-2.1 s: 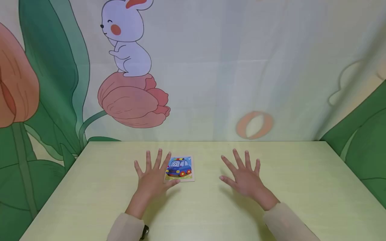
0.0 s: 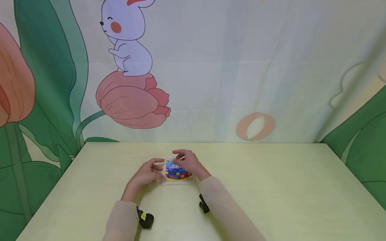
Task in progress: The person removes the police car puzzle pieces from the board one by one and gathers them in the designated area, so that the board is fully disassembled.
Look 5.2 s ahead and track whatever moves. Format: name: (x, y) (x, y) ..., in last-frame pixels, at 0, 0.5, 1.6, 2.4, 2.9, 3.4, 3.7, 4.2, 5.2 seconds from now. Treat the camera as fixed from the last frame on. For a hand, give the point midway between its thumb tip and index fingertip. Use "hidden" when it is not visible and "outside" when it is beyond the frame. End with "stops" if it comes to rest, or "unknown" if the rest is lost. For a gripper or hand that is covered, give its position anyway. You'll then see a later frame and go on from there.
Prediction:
light blue sky corner puzzle piece: (169, 162) (171, 162) (172, 162) (173, 160) (200, 165) (206, 169) (206, 170) stops
right hand: (174, 154) (174, 156) (172, 160) (177, 156) (201, 160) (207, 164) (207, 165) (206, 167) (200, 161)

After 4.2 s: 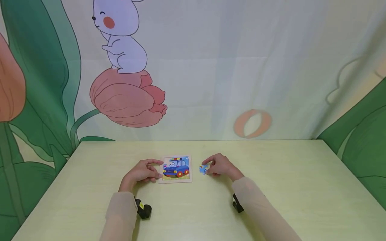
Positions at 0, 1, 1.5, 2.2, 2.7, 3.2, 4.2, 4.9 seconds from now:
puzzle piece with police roof lights: (176, 160) (176, 160) (176, 160) (175, 160) (174, 161) (176, 159) (186, 157) (212, 164)
right hand: (204, 165) (198, 159) (179, 156) (176, 158) (175, 159) (176, 157) (186, 155) (211, 160)

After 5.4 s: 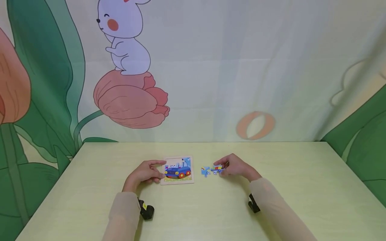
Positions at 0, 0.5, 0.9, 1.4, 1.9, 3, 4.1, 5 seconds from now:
right hand: (215, 166) (215, 167) (215, 167) (216, 166) (215, 164) (185, 159) stops

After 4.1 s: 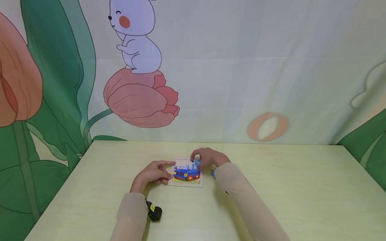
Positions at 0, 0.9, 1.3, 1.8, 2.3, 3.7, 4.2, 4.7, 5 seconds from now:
sky and rear window corner puzzle piece: (197, 163) (196, 162) (197, 161) (220, 162) (239, 171) stops
right hand: (194, 162) (194, 162) (194, 160) (216, 160) (234, 167) (234, 169) (233, 169) (225, 161) (204, 160)

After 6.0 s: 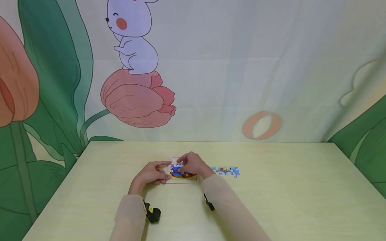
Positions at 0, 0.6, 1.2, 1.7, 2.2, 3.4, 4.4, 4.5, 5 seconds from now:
puzzle piece with blue car hood: (176, 169) (175, 168) (175, 167) (174, 167) (175, 168) (211, 177) (213, 181) stops
right hand: (179, 163) (178, 165) (178, 164) (176, 163) (176, 164) (210, 173) (215, 177) (215, 177) (216, 174)

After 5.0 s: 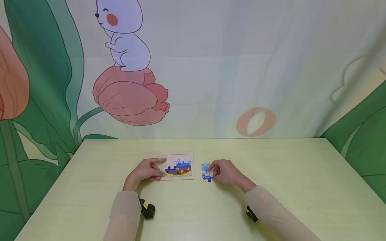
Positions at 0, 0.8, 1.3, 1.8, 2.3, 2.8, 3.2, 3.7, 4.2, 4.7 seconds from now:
puzzle piece with windshield and blue bodywork: (178, 165) (178, 165) (178, 165) (178, 165) (178, 165) (178, 164) (179, 164) (177, 162) (177, 162) (198, 162)
right hand: (210, 171) (210, 170) (210, 170) (209, 169) (184, 160) (180, 159) (179, 161) (179, 160) (178, 159) (198, 158)

